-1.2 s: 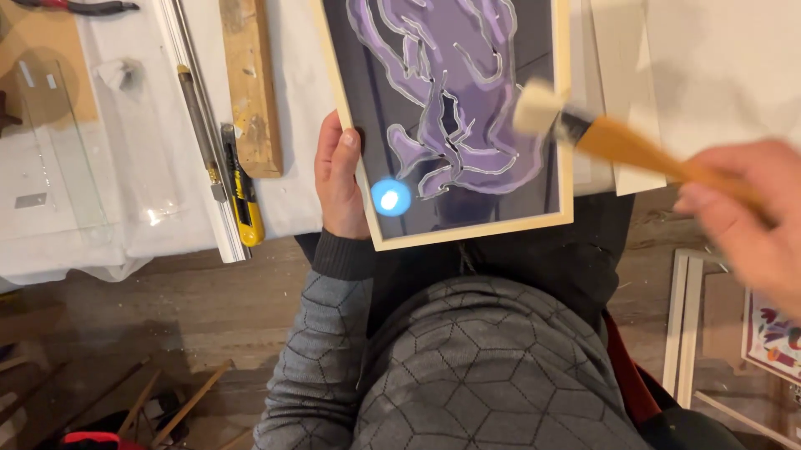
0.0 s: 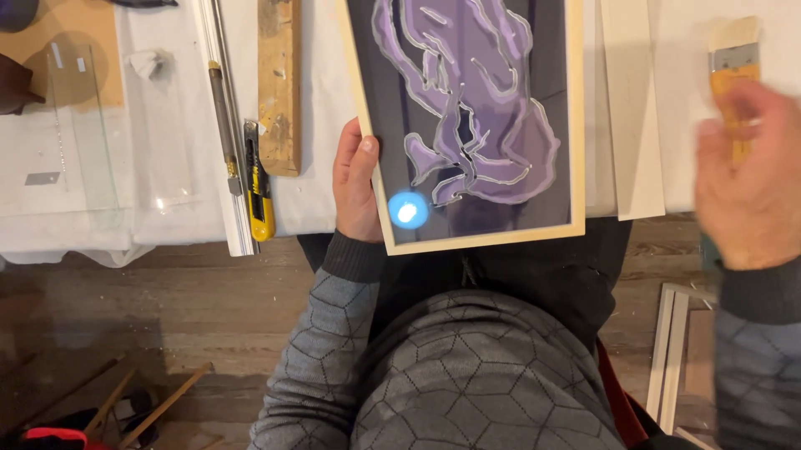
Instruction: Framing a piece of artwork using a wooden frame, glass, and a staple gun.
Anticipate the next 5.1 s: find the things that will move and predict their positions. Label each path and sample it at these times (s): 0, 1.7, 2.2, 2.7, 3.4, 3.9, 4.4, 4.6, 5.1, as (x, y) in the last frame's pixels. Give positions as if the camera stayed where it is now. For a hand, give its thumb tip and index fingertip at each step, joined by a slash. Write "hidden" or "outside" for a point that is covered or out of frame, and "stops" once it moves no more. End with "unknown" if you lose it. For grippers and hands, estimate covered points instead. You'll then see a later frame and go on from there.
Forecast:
wooden picture frame with purple artwork: (466, 87) (527, 168) (500, 156) (544, 212) (501, 137) (483, 123) (483, 133) (474, 141) (483, 117)
wide wooden-handled brush: (736, 85) (668, 68) stops
left hand: (368, 139)/(377, 116) (416, 219)/(439, 175) (392, 203)/(413, 167) (389, 281)/(414, 242) (385, 153)/(399, 124) (367, 124)/(383, 105) (364, 122)/(380, 102) (337, 127)/(350, 121) (353, 126)/(365, 107)
right hand: (711, 121)/(738, 89) (681, 152)/(716, 111) (661, 140)/(669, 117) (679, 263)/(682, 245) (619, 128)/(600, 122) (606, 91)/(586, 96) (601, 95)/(582, 100) (618, 104)/(602, 114) (623, 86)/(597, 85)

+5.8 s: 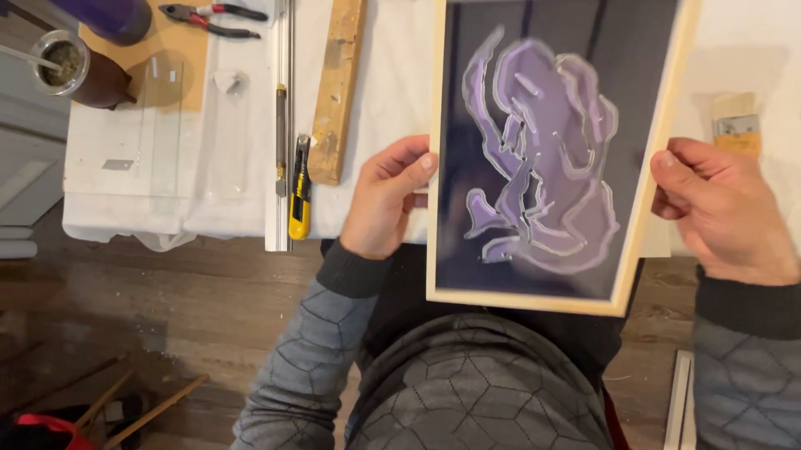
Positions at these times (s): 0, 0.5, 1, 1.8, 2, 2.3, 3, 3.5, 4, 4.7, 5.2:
wooden picture frame with purple artwork: (544, 156) (553, 107) (520, 167) (509, 138) stops
blue staple gun: outside outside outside outside outside outside (450, 26) (417, 76) (428, 82) (433, 93) (443, 100)
worn wooden block: (337, 85) (337, 85) (337, 85) (337, 85) (337, 85) (325, 51) (345, 90) (358, 110) (356, 109) (365, 117) (351, 117)
left hand: (428, 155)/(441, 140) (436, 116)/(456, 90) (506, 244)/(507, 233) (516, 215)/(511, 190) (446, 147)/(432, 125) (358, 100)/(317, 65) (367, 118)/(349, 103) (393, 112)/(365, 94) (393, 113)/(369, 105) (397, 116)/(373, 110) (393, 161)/(369, 150)
right hand: (668, 151)/(648, 156) (662, 123)/(662, 83) (537, 82)/(529, 67) (507, 66)/(505, 55) (487, 40)/(487, 16) outside (465, 48)/(488, 25) (454, 93)/(474, 73) (468, 100)/(475, 82) (459, 110)/(477, 93) (464, 121)/(490, 105)

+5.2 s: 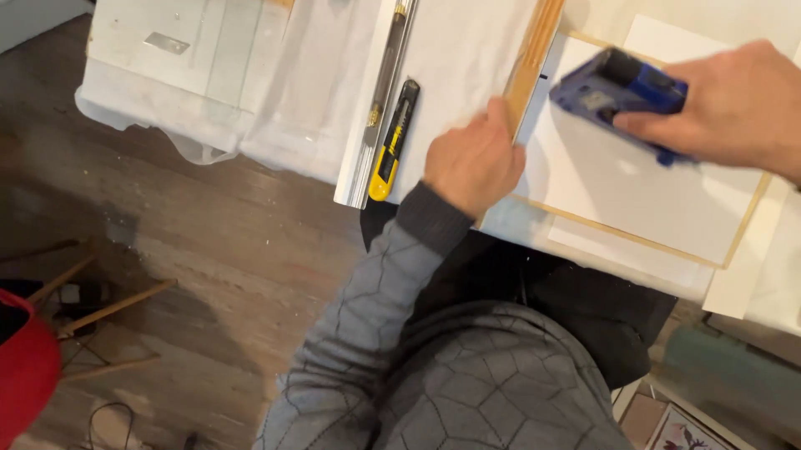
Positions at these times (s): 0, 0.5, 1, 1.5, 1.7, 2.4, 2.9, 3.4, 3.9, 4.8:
blue staple gun: (622, 103) (582, 166) (583, 167) (577, 165) (587, 161) (583, 182) (583, 182) (583, 182) (594, 179) (720, 144)
worn wooden block: (521, 90) (519, 106) (523, 107) (522, 112) (532, 107) (735, 210) outside (780, 217) (782, 211) (747, 210)
left hand: (521, 151)/(496, 128) (516, 176)/(489, 156) (519, 173)/(492, 157) (521, 171)/(493, 154) (525, 169)/(501, 152) (700, 352)/(661, 289) (538, 218)/(529, 186) (575, 226)/(580, 211) (660, 195)/(663, 175) (747, 181)/(750, 138)
right hand: (620, 132)/(651, 121) (588, 198)/(632, 192) (587, 198)/(630, 196) (592, 194)/(624, 190) (587, 196)/(618, 182) outside/(733, 273) (788, 285)/outside (747, 223)/(793, 223) (747, 222)/(798, 218) (743, 201)/(784, 195)

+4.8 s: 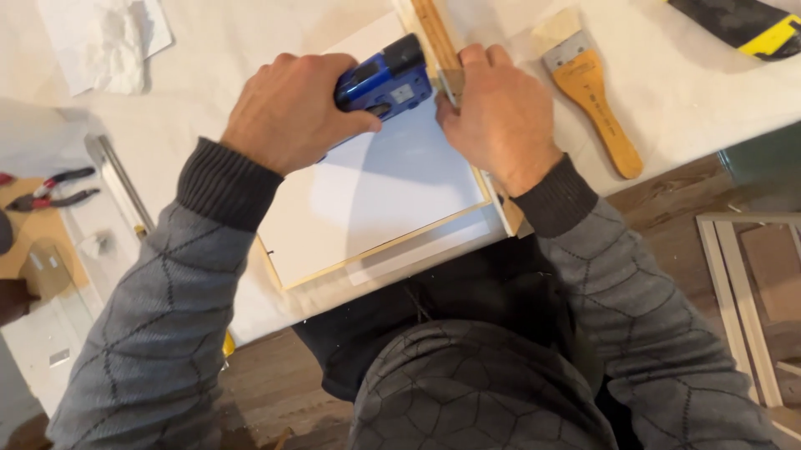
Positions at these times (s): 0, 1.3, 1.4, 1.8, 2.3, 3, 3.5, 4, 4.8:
blue staple gun: (376, 87) (382, 81) (382, 82) (385, 78) (409, 164) (421, 169) (423, 168) (385, 166) (222, 233)
worn wooden block: (461, 100) (444, 104) (444, 104) (454, 101) (462, 99) (475, 108) (471, 108) (477, 90) (173, 154)
left hand: (376, 121)/(350, 90) (360, 113)/(330, 108) (359, 114)/(330, 109) (362, 109)/(327, 104) (392, 191)/(369, 194) (402, 190)/(379, 200) (399, 196)/(379, 201) (376, 212)/(351, 199) (169, 273)/(199, 248)
right hand: (444, 101)/(472, 62) (432, 103)/(458, 56) (433, 103)/(460, 57) (438, 107)/(467, 64) (469, 165)/(487, 109) (473, 168)/(490, 119) (471, 167)/(485, 121) (510, 108)/(524, 76) (363, 195)/(375, 168)

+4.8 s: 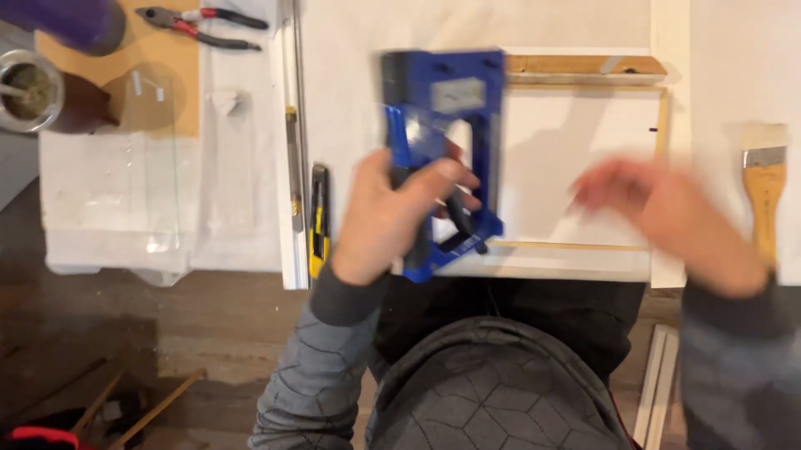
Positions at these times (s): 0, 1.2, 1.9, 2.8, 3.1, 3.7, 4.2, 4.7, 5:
wooden picture frame with purple artwork: (551, 165) (518, 153) (503, 125) stops
blue staple gun: (444, 156) (657, 240) (543, 127) (459, 159) (460, 155) (480, 124) (493, 40) (487, 41) (484, 47)
worn wooden block: (557, 67) (453, 95) (396, 126) (398, 121) (397, 119) (396, 108) (414, 146) (416, 151) (417, 156)
left hand: (453, 171)/(460, 161) (447, 132)/(429, 121) (416, 210)/(381, 172) (419, 192)/(388, 163) (418, 191)/(387, 160) (423, 161)/(388, 152) (424, 78)/(392, 59) stops
right hand: (594, 188)/(589, 169) (711, 226)/(657, 242) (529, 150)/(549, 148) (465, 189)/(507, 166) (469, 187)/(505, 169) (477, 145)/(517, 121) (476, 60)/(514, 33) (479, 67)/(513, 51) (480, 68)/(513, 43)

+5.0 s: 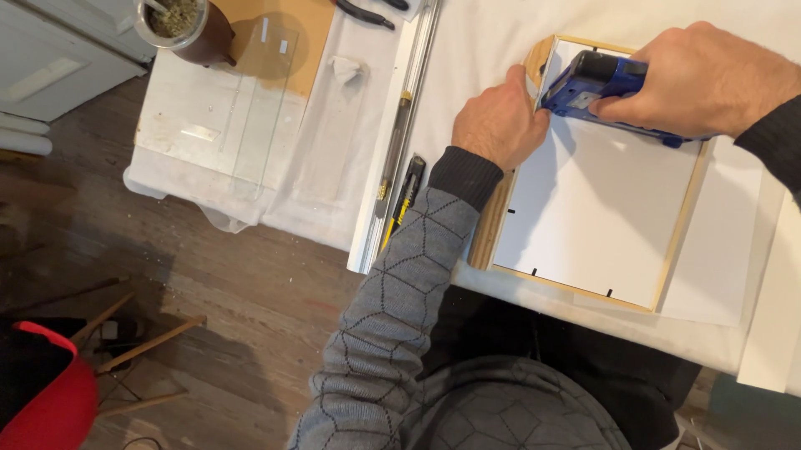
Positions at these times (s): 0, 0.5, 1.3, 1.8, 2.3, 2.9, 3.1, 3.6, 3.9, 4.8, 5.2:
blue staple gun: (613, 96) (660, 80) outside outside outside outside outside outside outside outside outside
worn wooden block: (503, 181) (512, 178) (481, 154) (481, 153) (479, 147) (476, 152) (483, 153) (488, 157) (488, 157) (487, 147) (487, 147)
left hand: (540, 113)/(515, 83) (553, 107)/(526, 83) (502, 80)/(481, 63) (495, 80)/(473, 68) (494, 77)/(472, 64) (491, 80)/(471, 67) (495, 82)/(475, 69) (500, 87)/(481, 75) (498, 88)/(476, 77) (504, 78)/(487, 51) (665, 101)/(654, 71)
right hand: (605, 116)/(643, 100) (653, 115)/(696, 118) outside outside outside outside outside outside outside (752, 342)/(750, 337) (600, 328)/(565, 313)

